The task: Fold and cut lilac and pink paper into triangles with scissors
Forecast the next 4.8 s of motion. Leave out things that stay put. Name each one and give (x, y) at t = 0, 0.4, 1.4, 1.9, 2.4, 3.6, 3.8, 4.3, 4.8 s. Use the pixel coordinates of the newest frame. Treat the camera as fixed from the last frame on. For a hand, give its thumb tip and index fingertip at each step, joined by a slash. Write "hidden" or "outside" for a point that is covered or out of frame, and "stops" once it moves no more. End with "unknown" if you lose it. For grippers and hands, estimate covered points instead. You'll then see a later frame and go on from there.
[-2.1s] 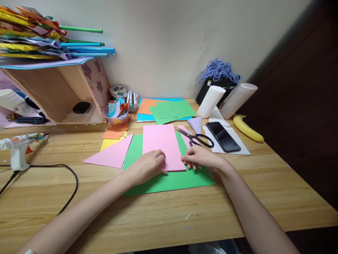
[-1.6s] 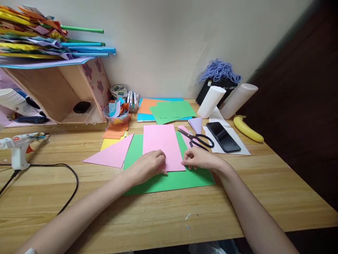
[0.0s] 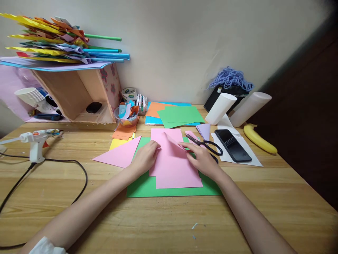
pink paper sheet: (175, 162) (173, 161) (171, 162) (171, 162) (171, 162) (174, 161) (173, 162) (173, 158) (164, 167)
left hand: (170, 153)/(174, 153) (165, 152)/(167, 146) (163, 158)/(176, 148) (165, 157)/(176, 148) (171, 156)/(176, 148) (173, 158)/(177, 148) (173, 158)/(177, 149) (167, 141)/(173, 148) (174, 151)/(168, 158)
right hand: (201, 157)/(190, 148) (198, 164)/(184, 160) (193, 167)/(183, 166) (193, 168)/(184, 166) (193, 168)/(184, 167) (202, 165)/(199, 164) (193, 161)/(190, 153) (192, 153)/(191, 153) (184, 163)/(180, 159)

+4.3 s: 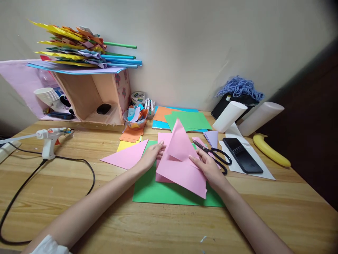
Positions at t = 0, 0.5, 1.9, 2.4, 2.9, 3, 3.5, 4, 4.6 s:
pink paper sheet: (181, 162) (173, 171) (158, 193) (157, 189) (153, 188) (153, 188) (151, 190) (150, 190) (147, 189)
left hand: (176, 145)/(181, 152) (183, 156)/(177, 162) (188, 169)/(179, 174) (186, 167)/(178, 174) (183, 169)/(171, 174) (184, 169)/(172, 174) (192, 172)/(180, 174) stops
right hand: (201, 159)/(200, 158) (194, 169)/(189, 164) (198, 161)/(199, 171) (195, 165)/(196, 173) (200, 164)/(198, 162) (200, 164)/(198, 161) (198, 164)/(198, 163) (198, 166)/(199, 167) (194, 171)/(196, 173)

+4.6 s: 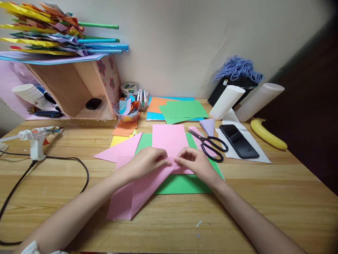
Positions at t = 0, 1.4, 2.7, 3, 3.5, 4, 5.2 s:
pink paper sheet: (139, 184) (142, 183) (141, 183) (142, 183) (145, 185) (150, 194) (164, 172)
left hand: (183, 165)/(175, 169) (180, 160)/(176, 166) (181, 161)/(176, 166) (181, 159)/(177, 165) (182, 159)/(177, 165) (183, 157)/(177, 165) (175, 145)/(169, 154)
right hand: (188, 163)/(191, 164) (190, 159)/(191, 155) (192, 158)/(196, 156) (190, 159)/(188, 153) (191, 154)/(190, 160) (186, 161)/(186, 164) (184, 167)/(189, 171)

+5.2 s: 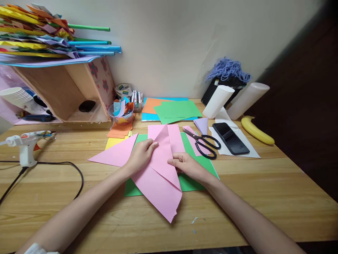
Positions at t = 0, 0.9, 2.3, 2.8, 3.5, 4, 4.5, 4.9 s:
pink paper sheet: (160, 173) (163, 175) (153, 194) (153, 193) (163, 183) (166, 205) (164, 164) (167, 169)
left hand: (170, 146)/(165, 155) (172, 147)/(167, 156) (181, 161)/(170, 169) (181, 162)/(170, 169) (178, 154)/(168, 162) (183, 162)/(173, 168) (163, 136)/(156, 141) (166, 150)/(167, 150)
right hand: (179, 166)/(184, 171) (180, 163)/(185, 171) (186, 155)/(190, 161) (192, 146)/(191, 162) (185, 157)/(190, 162) (177, 174)/(187, 179) (186, 160)/(188, 167) (189, 154)/(188, 158)

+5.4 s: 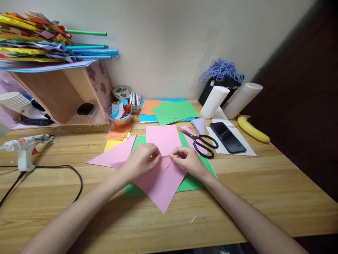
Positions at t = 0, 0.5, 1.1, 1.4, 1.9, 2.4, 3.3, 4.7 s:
pink paper sheet: (158, 176) (159, 173) (164, 170) (167, 165) (169, 156) (171, 157) (152, 125) (156, 126)
black-handled scissors: (199, 140) (199, 140) (199, 140) (199, 140) (199, 140) (199, 140) (197, 141) (176, 160)
left hand: (170, 159)/(171, 163) (171, 157)/(171, 160) (167, 158)/(168, 162) (160, 155)/(161, 159) (145, 150)/(145, 152) unknown
right hand: (183, 160)/(182, 162) (183, 156)/(183, 156) (189, 151)/(189, 155) (194, 146)/(195, 150) (198, 143)/(197, 145) (198, 143)/(197, 144) (210, 149)/(213, 145) (191, 156)/(178, 170)

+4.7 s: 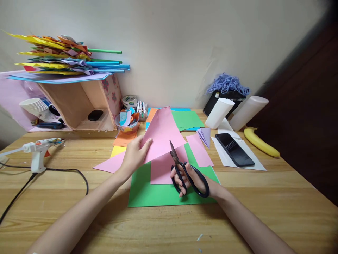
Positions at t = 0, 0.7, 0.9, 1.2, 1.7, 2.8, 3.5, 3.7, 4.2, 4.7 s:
pink paper sheet: (163, 134) (161, 135) (162, 135) (161, 135) (164, 139) (167, 144) (169, 146) (163, 154) (163, 161) (163, 160)
left hand: (164, 143)/(162, 148) (164, 143)/(163, 145) (164, 143)/(164, 144) (165, 143)/(164, 146) (168, 146)/(167, 150) (173, 150)/(171, 156) (173, 150)/(171, 157) (168, 145)/(163, 156) (171, 149)/(166, 161) (170, 150)/(166, 160)
right hand: (198, 166)/(184, 180) (192, 168)/(190, 180) (190, 169)/(190, 179) (195, 168)/(189, 181) (192, 167)/(190, 180) (195, 166)/(189, 179) (191, 167)/(190, 177) (192, 169)/(188, 181) (194, 169)/(191, 188) (190, 171)/(191, 185)

